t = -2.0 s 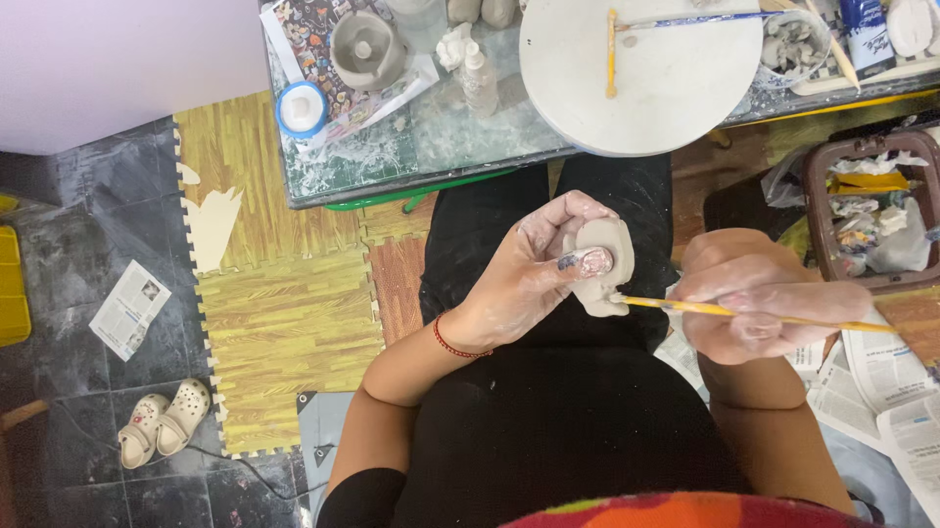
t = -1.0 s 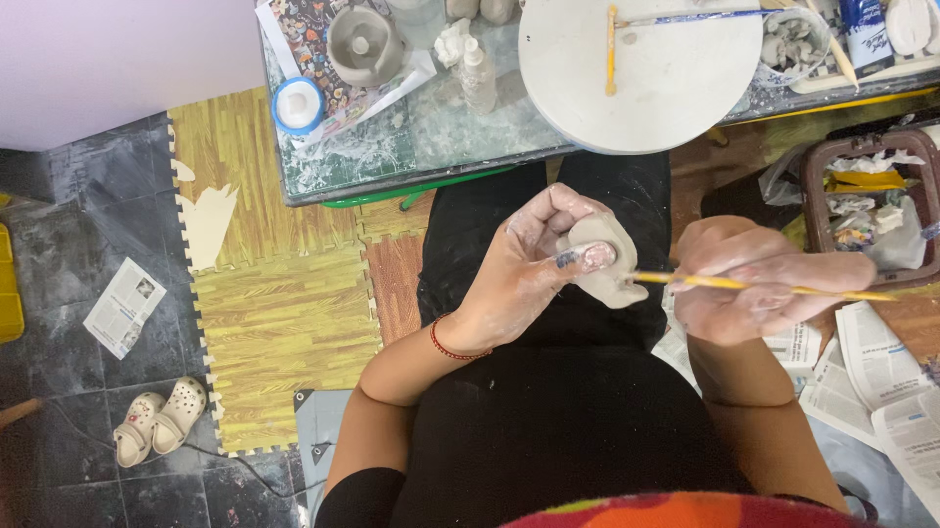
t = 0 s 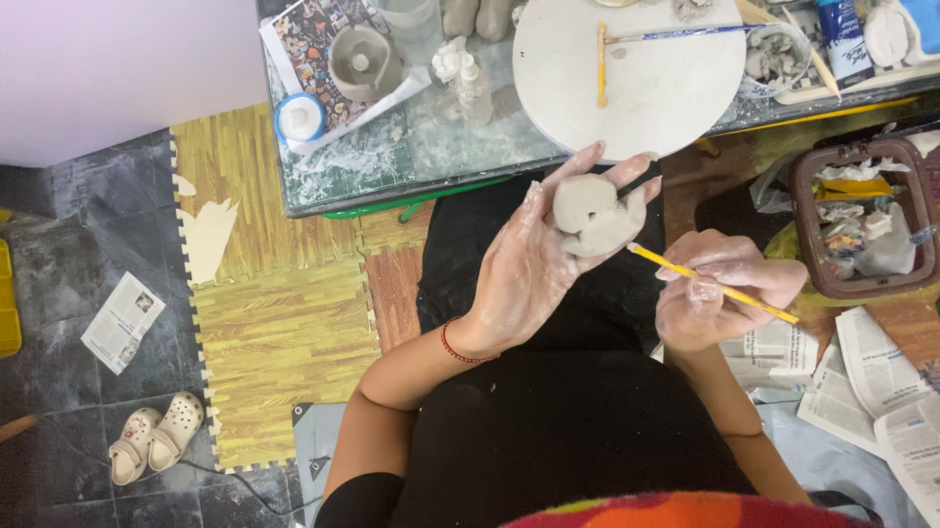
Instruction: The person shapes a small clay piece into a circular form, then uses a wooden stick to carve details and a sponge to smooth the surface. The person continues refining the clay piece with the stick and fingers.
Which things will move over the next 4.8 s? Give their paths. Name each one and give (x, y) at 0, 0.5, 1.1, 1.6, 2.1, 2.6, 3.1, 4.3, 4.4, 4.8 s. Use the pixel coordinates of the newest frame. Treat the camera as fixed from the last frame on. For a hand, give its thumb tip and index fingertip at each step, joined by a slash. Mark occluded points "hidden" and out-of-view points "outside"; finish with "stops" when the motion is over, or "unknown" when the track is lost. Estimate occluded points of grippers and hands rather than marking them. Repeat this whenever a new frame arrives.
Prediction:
small flat grey clay piece: (596, 214) (586, 206) (598, 240) (594, 242) (594, 251) (590, 251) (579, 250) (571, 247) (570, 244) (564, 240)
thin yellow wooden brush stick: (714, 285) (693, 245) (693, 235) (697, 310) (658, 297) (653, 311) (650, 301) (616, 312) (607, 320) (607, 328)
left hand: (532, 193)/(594, 151) (529, 197)/(570, 141) (528, 175)/(636, 152) (549, 194)/(632, 144) (542, 216)/(634, 166) (535, 219)/(626, 166) (517, 222)/(610, 166) (501, 222)/(592, 165) (496, 222)/(587, 161) (493, 225)/(576, 168)
right hand: (708, 271)/(737, 258) (572, 258)/(661, 236) (590, 314)/(663, 250) (702, 322)/(717, 294) (663, 299)/(692, 287) (661, 295)/(683, 291) (658, 299)/(688, 287) (598, 309)/(628, 317) (602, 321)/(638, 330) (591, 317)/(629, 325)

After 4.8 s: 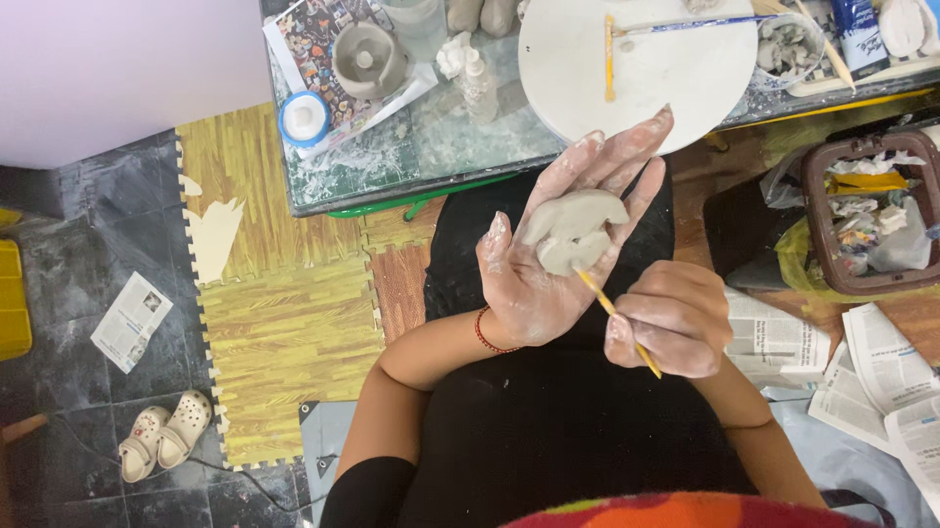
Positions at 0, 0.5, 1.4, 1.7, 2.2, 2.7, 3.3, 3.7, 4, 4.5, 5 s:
small flat grey clay piece: (573, 230) (574, 232) (567, 229) (566, 229) (563, 230) (561, 228) (562, 229) (562, 227) (566, 229) (589, 226) (604, 234)
thin yellow wooden brush stick: (617, 320) (610, 301) (630, 310) (634, 314) (628, 302) (637, 320) (640, 322) (646, 311) (655, 315) (765, 267) (808, 222)
left hand: (498, 215)/(585, 154) (498, 218)/(588, 161) (489, 215)/(581, 149) (483, 211)/(577, 146) (495, 187)/(585, 139) (491, 192)/(582, 140) (496, 200)/(582, 153) (493, 201)/(578, 158) (494, 207)/(582, 157) (535, 164)/(643, 122) (569, 161)/(679, 135)
right hand: (600, 308)/(640, 317) (595, 305)/(628, 312) (621, 298)/(652, 313) (629, 307)/(654, 318) (609, 300)/(648, 315) (612, 322)/(644, 326) (619, 312)/(648, 317) (624, 313)/(654, 319) (634, 323)/(670, 325) (747, 277)/(773, 253) (774, 233)/(785, 209)

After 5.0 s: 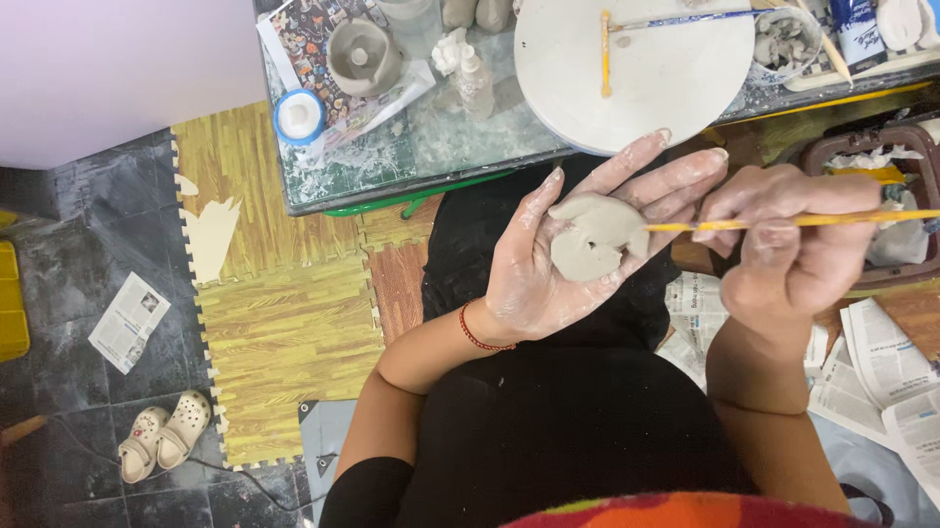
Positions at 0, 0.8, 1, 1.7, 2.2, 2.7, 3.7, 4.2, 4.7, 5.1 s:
small flat grey clay piece: (595, 236) (598, 235) (600, 236) (599, 234) (597, 231) (591, 228) (584, 227) (581, 221) (568, 227) (567, 229)
thin yellow wooden brush stick: (793, 221) (755, 209) (780, 210) (725, 213) (749, 209) (704, 256) (706, 246) (685, 271) (718, 271) (637, 329)
left hand: (559, 164)/(666, 138) (556, 168)/(670, 141) (560, 168)/(673, 150) (565, 177)/(664, 155) (563, 194)/(648, 166) (551, 199)/(630, 192) (547, 193)/(617, 225) (546, 194)/(619, 197) (535, 206)/(603, 220) (539, 210)/(604, 213)
right hand: (760, 233)/(771, 209) (725, 211)/(729, 191) (755, 202)/(754, 194) (703, 190)/(707, 177) (725, 197)/(730, 189) (672, 237)/(674, 237) (678, 244)/(680, 229) (661, 250)/(675, 236) (710, 251)/(737, 227) (608, 321)/(626, 304)

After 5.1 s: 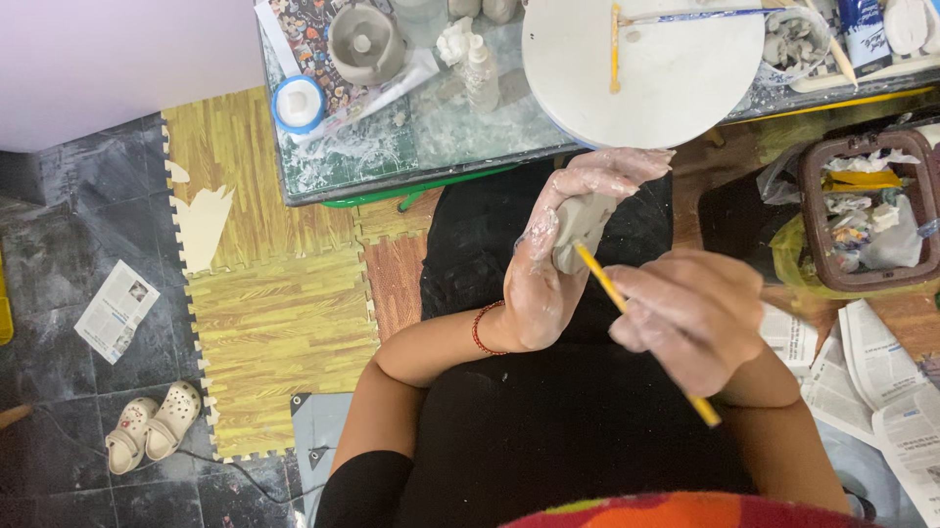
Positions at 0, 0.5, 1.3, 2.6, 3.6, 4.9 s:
thin yellow wooden brush stick: (646, 334) (638, 363) (620, 358) (592, 321) (626, 280) (694, 273)
left hand: (552, 212)/(618, 217) (545, 213)/(609, 219) (529, 218)/(601, 223) (517, 181)/(592, 208) (523, 170)/(595, 199) (639, 295)/(605, 191)
right hand: (615, 325)/(637, 309) (613, 343)/(633, 332) (592, 359)/(624, 350) (568, 322)/(602, 323) (591, 280)/(613, 287) (696, 281)/(719, 256)

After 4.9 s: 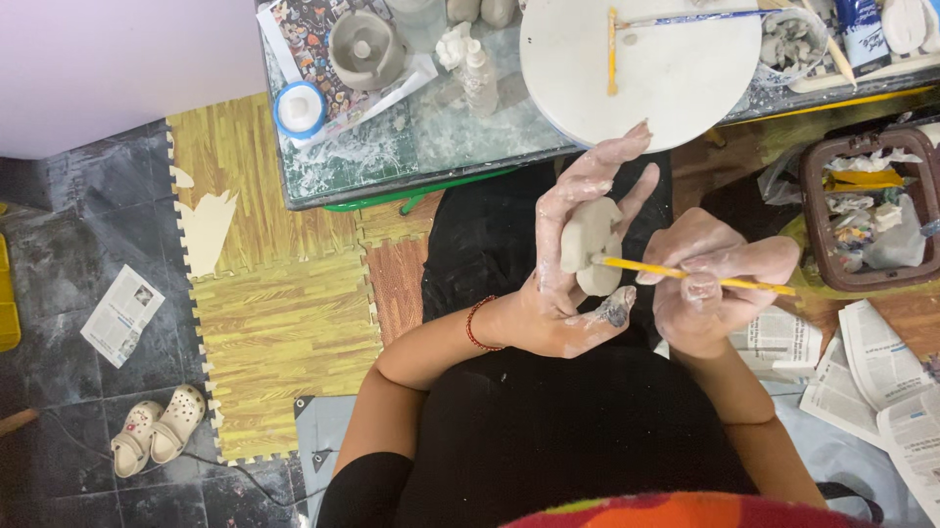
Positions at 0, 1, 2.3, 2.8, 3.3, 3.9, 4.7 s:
small flat grey clay piece: (592, 245) (604, 248) (612, 245) (601, 248) (598, 244) (598, 236) (594, 230)
thin yellow wooden brush stick: (693, 276) (733, 278) (717, 300) (704, 303) (688, 311) (663, 305) (637, 330)
left hand: (636, 299)/(598, 196) (643, 279)/(632, 201) (642, 307)/(629, 196) (595, 331)/(615, 179) (498, 256)/(612, 194) (511, 203)/(615, 182) (513, 192)/(609, 177)
right hand: (694, 284)/(719, 258) (707, 263)/(741, 251) (696, 292)/(727, 275) (689, 299)/(717, 279) (662, 324)/(672, 313) (645, 298)/(682, 302) (614, 312)/(653, 326)

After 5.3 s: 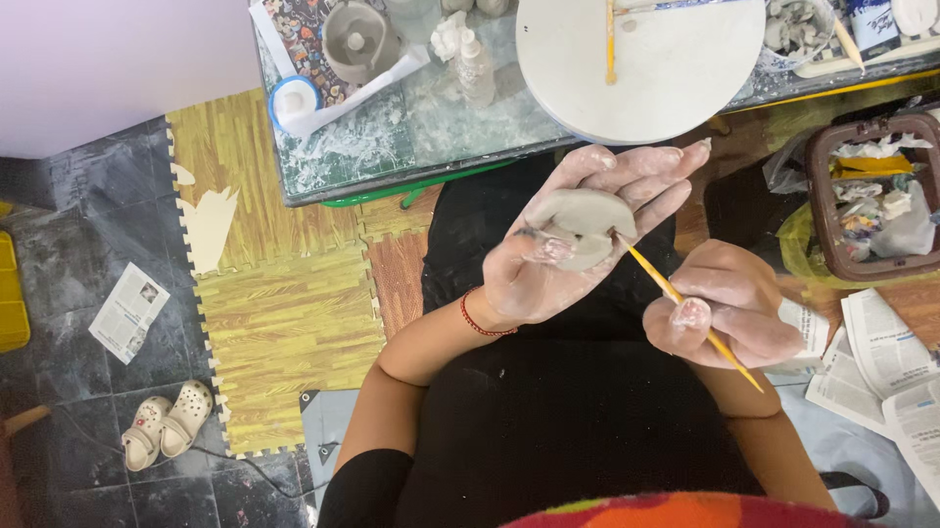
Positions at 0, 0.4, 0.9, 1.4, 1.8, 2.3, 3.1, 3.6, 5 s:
small flat grey clay piece: (582, 227) (582, 225) (578, 218) (581, 215) (585, 211) (588, 209) (581, 207) (571, 205) (462, 184)
thin yellow wooden brush stick: (689, 312) (661, 334) (651, 316) (664, 317) (678, 260) (692, 267) (656, 281) (645, 270) (668, 85)
left hand: (561, 247)/(600, 189) (539, 235)/(601, 177) (537, 219)/(598, 153) (538, 214)/(605, 149) (531, 197)/(611, 144) (538, 196)/(612, 151) (531, 187)/(601, 141) (523, 178)/(585, 137) (410, 164)/(440, 103)
right hand: (685, 292)/(730, 305) (640, 320)/(696, 340) (620, 307)/(671, 322) (623, 317)/(646, 311) (666, 236)/(699, 237) (675, 239)/(711, 235) (632, 267)/(660, 259) (627, 251)/(653, 248) unknown

